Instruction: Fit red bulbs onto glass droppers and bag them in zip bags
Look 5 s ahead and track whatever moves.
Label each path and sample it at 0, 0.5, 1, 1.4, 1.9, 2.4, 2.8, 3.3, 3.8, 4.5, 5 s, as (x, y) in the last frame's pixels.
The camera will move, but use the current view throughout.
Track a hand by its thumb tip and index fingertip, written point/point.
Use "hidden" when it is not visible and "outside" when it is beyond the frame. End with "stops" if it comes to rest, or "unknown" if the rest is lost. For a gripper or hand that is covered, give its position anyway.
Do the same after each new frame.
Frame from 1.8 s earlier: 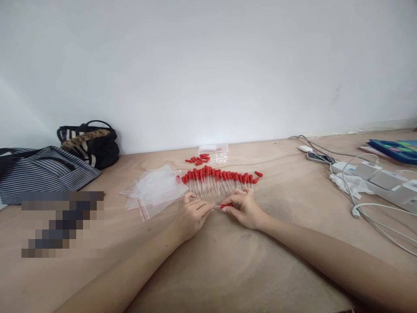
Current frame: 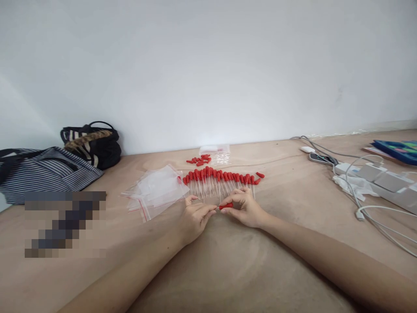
red rubber bulb: (225, 206) (226, 204) (246, 176) (238, 173) (236, 177) hidden hidden hidden hidden hidden hidden
glass dropper tube: (213, 208) (213, 207) (231, 181) (236, 188) (236, 192) hidden hidden hidden hidden hidden hidden
red rubber bulb: (257, 182) (257, 182) (257, 182) (257, 182) (257, 182) (257, 182) (257, 181) (239, 204) (238, 207) (230, 210) (233, 211)
glass dropper tube: hidden hidden hidden hidden hidden hidden (198, 197) (214, 206) (214, 208) (217, 210) (218, 212)
left hand: (213, 209)/(217, 211) (214, 210)/(216, 205) (164, 189)/(160, 187) (158, 190)/(154, 189) (160, 191)/(152, 193) unknown
right hand: (220, 212)/(219, 208) (222, 208)/(219, 207) (238, 178)/(239, 179) (235, 165)/(237, 168) (234, 167)/(236, 168) (264, 175)/(262, 174) (260, 181)/(260, 181) (236, 206)/(236, 205) (236, 208)/(234, 210) (227, 212)/(226, 213) (224, 216)/(223, 216)

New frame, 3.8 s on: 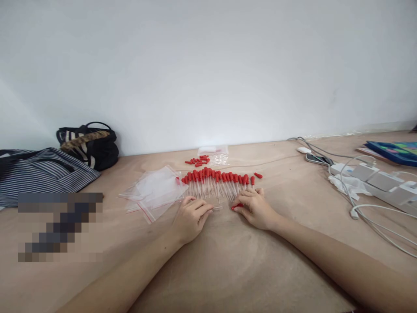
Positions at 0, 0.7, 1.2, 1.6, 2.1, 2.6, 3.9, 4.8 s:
red rubber bulb: (237, 207) (228, 210) (231, 211) (231, 209) (229, 210) (239, 183) hidden hidden
glass dropper tube: (213, 209) (216, 211) (217, 213) (216, 212) (215, 214) (224, 201) hidden hidden
red rubber bulb: (258, 176) (258, 176) (258, 176) (258, 176) (258, 176) (258, 176) (258, 176) (233, 205)
glass dropper tube: hidden hidden hidden hidden hidden hidden (159, 194) (214, 209)
left hand: (210, 209)/(214, 210) (211, 212)/(217, 212) (212, 213)/(219, 214) (213, 213)/(218, 214) (213, 213)/(218, 215) (206, 205)/(210, 199) (161, 192)/(161, 188) (211, 211)/(216, 209)
right hand: (235, 208)/(233, 210) (226, 213)/(224, 213) (222, 216)/(222, 216) (224, 215)/(225, 212) (222, 216)/(222, 214) (236, 186)/(235, 181) (263, 173)/(264, 174) (232, 209)/(230, 209)

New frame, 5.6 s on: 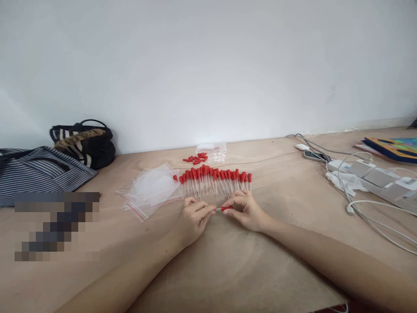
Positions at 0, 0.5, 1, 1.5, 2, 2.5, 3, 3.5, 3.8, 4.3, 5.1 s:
red rubber bulb: (227, 208) (226, 210) (225, 208) (224, 209) (249, 176) (259, 172) (249, 178) (245, 177) (251, 176) stops
glass dropper tube: (214, 210) (214, 210) (211, 211) (211, 211) (231, 177) (252, 189) (253, 193) stops
clear zip bag: hidden hidden hidden hidden (152, 190) (152, 190) (152, 191) (175, 229) (180, 239) (190, 220) (190, 220)
left hand: (212, 211)/(217, 210) (212, 213)/(219, 213) (212, 211)/(217, 212) (213, 210)/(215, 214) (194, 198)/(196, 190) (167, 199)/(164, 198) (158, 196)/(161, 200) (184, 218)/(188, 213) (194, 241)/(200, 233) (210, 236)/(205, 209) (221, 234)/(215, 207)
right hand: (224, 211)/(222, 211) (223, 215)/(223, 214) (219, 214)/(216, 211) (219, 213)/(219, 211) (243, 181)/(243, 180) (253, 174)/(254, 175) (248, 172)/(250, 172) (246, 178)/(246, 180) (233, 205)/(234, 207) (230, 210)/(231, 212) (223, 231)/(218, 226)

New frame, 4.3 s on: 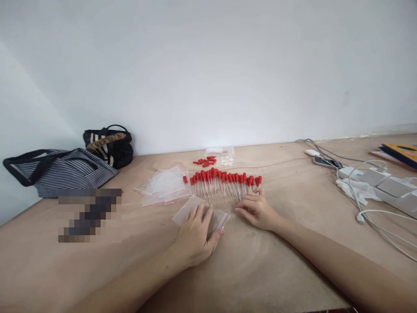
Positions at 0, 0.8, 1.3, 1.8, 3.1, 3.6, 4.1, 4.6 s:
left hand: (219, 233)/(214, 209) (228, 232)/(223, 207) (220, 216)/(226, 215) (220, 215)/(227, 216) (211, 216)/(217, 221) (222, 230)/(221, 214) (218, 224)/(218, 201) (219, 226)/(217, 202)
right hand: (237, 210)/(238, 212) (230, 229)/(226, 225) (232, 225)/(227, 220) (231, 229)/(224, 225) (227, 212)/(226, 209) (225, 222)/(222, 222) (234, 219)/(230, 218) (255, 178)/(258, 180)

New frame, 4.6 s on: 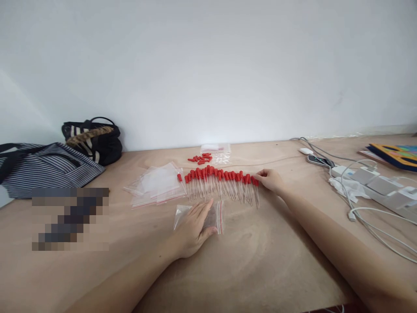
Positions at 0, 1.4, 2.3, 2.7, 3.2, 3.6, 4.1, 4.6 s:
red rubber bulb: (255, 182) (240, 198) (219, 222) stops
glass dropper tube: (258, 197) (227, 210) (203, 228) stops
clear zip bag: (199, 217) (199, 218) (207, 221) stops
glass dropper with red bulb: hidden (255, 188) (255, 188) (255, 188) (264, 193) (252, 202) (248, 203) (226, 223)
left hand: (216, 228)/(213, 202) (215, 227)/(215, 201) (199, 236)/(205, 213) (207, 238)/(213, 218) (212, 240)/(215, 215) stops
right hand: (252, 177)/(255, 179) (241, 196)/(241, 196) (220, 223)/(216, 226) (254, 179)/(252, 178) (259, 183)/(257, 178) (262, 189)/(263, 189) (259, 191)/(260, 191) (238, 220)/(235, 215)

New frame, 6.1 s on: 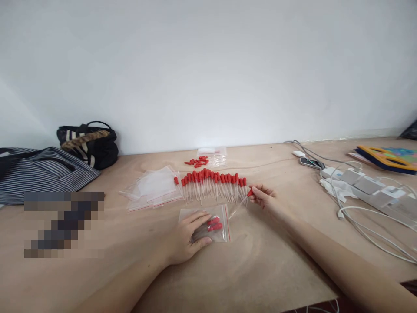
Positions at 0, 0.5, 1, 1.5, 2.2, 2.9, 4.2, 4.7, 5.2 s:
clear zip bag: (205, 223) (205, 224) (207, 223) (207, 223) (207, 226) (211, 220) stops
glass dropper with red bulb: (242, 202) (244, 201) (224, 211) (212, 218) (210, 221) (212, 214) stops
glass dropper with red bulb: hidden (246, 189) (246, 189) (246, 189) (246, 189) (246, 189) (248, 195) (240, 205) (219, 218)
left hand: (209, 240)/(212, 217) (209, 240)/(212, 215) (210, 239)/(213, 213) (210, 239)/(215, 214) (204, 235)/(214, 219) (200, 233)/(210, 221) (200, 229)/(209, 215) stops
right hand: (252, 188)/(250, 190) (255, 187)/(254, 189) (235, 202)/(238, 202) (221, 217)/(216, 216) (220, 222)/(213, 221) (230, 208)/(227, 212) (254, 181)/(257, 181) (247, 191)/(248, 191) (229, 215)/(231, 212)

